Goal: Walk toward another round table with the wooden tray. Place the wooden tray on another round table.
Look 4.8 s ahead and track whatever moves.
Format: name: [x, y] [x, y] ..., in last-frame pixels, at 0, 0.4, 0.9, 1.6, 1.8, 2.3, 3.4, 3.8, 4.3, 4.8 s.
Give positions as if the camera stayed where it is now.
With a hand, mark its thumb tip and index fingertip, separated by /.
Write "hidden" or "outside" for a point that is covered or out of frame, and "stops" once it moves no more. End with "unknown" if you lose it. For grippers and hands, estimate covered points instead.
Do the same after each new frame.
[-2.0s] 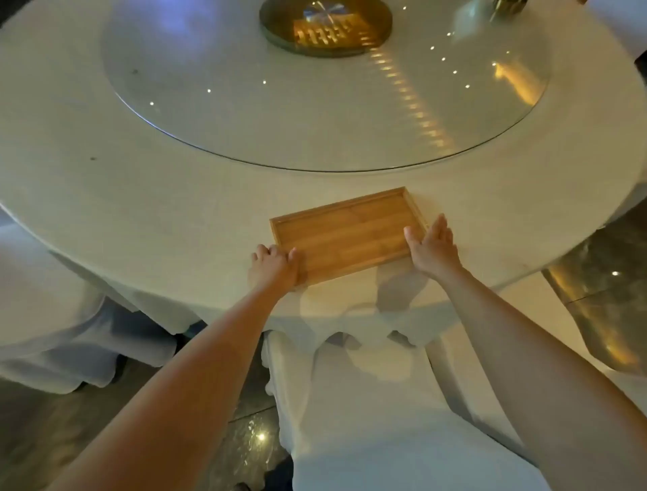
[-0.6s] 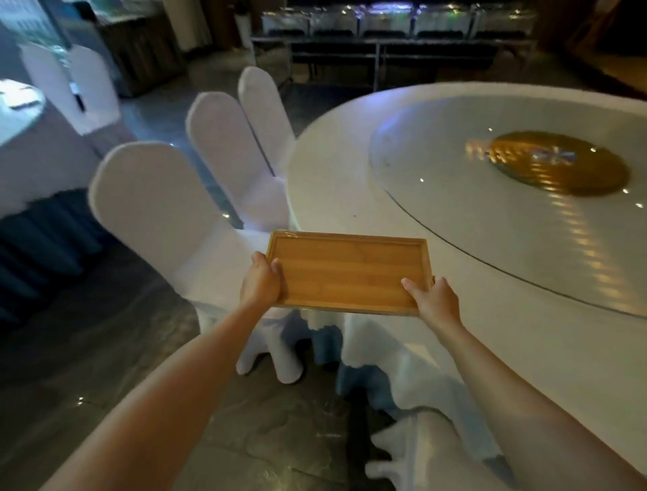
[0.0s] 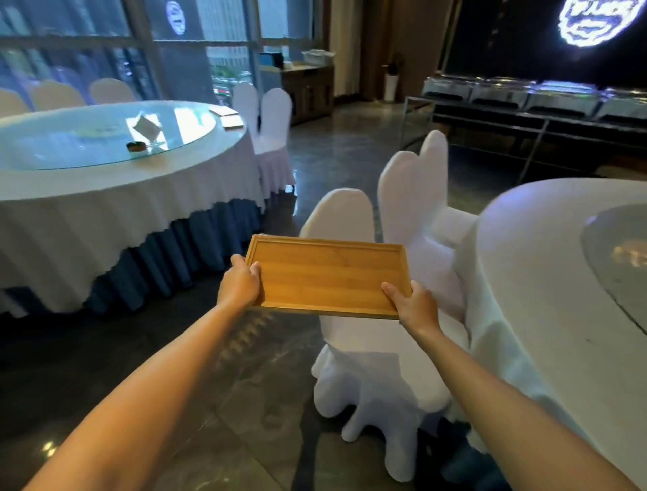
wooden tray: [328, 276] [274, 215] [258, 151] [254, 119] [258, 117] [257, 105] [228, 109] [234, 117] stops
left hand: [253, 260]/[245, 265] [218, 209]/[212, 216] [214, 141]/[211, 148] [225, 110]/[223, 116] [232, 110]/[230, 117] [235, 101]/[232, 109] [220, 113]/[220, 122] [229, 120]/[231, 128] stops
right hand: [384, 280]/[394, 293] [310, 208]/[318, 214] [282, 147]/[288, 155] [269, 113]/[275, 120] [274, 112]/[279, 118] [271, 97]/[274, 100] [229, 105]/[231, 106] [232, 111]/[232, 115] stops

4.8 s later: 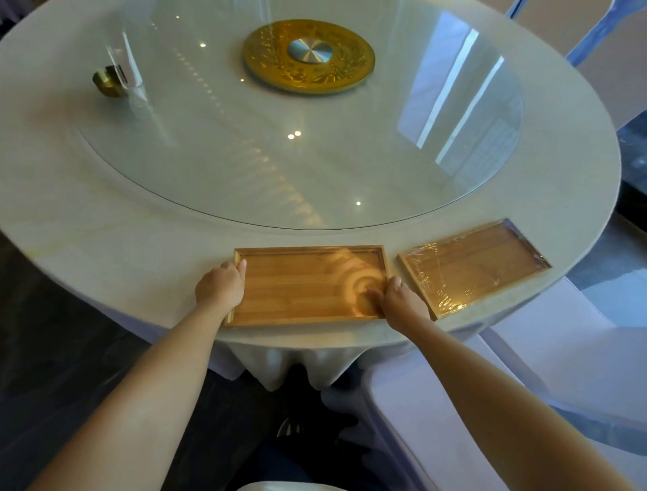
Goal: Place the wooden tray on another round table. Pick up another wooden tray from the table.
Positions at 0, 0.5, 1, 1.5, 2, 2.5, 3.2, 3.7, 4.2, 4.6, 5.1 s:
wooden tray: [308, 284] [307, 287] [310, 301] [310, 301] [310, 301] [310, 301] [310, 301] [310, 301] [310, 301] [307, 323] [315, 320]
plastic-wrapped wooden tray: [474, 266] [474, 266] [474, 266] [472, 266] [469, 268] [449, 245] [310, 270] [307, 282] [307, 283] [307, 282] [321, 278]
left hand: [240, 257]/[226, 273] [233, 246]/[213, 253] [405, 240]/[380, 243] [420, 267]/[393, 288] [424, 265]/[389, 265] [389, 239]/[362, 239] [236, 269]/[217, 281] [237, 278]/[218, 289] [237, 278]/[218, 284] [240, 278]/[238, 294] [250, 256]/[245, 265]
right hand: [371, 284]/[390, 289] [379, 277]/[395, 271] [503, 238]/[522, 221] [527, 252]/[537, 247] [526, 258]/[538, 262] [509, 243]/[518, 255] [378, 262]/[393, 272] [376, 282]/[393, 288] [374, 282]/[383, 292] [377, 279]/[372, 300] [395, 290]/[392, 315]

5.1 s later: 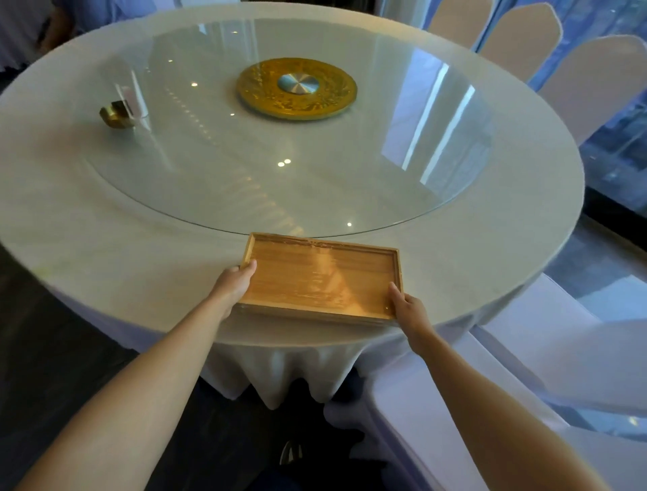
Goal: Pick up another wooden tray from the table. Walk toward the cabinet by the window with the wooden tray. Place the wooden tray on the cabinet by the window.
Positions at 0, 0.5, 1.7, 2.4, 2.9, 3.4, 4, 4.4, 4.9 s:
wooden tray: [317, 314] [474, 363] hidden hidden hidden hidden hidden hidden hidden
wooden tray: [317, 319] [466, 365] hidden hidden hidden hidden hidden hidden hidden
plastic-wrapped wooden tray: [321, 276] [494, 315] hidden hidden hidden hidden hidden hidden hidden
left hand: [255, 258]/[249, 269] [414, 259]/[400, 275] unknown
right hand: [390, 284]/[389, 307] [611, 369]/[583, 392] unknown

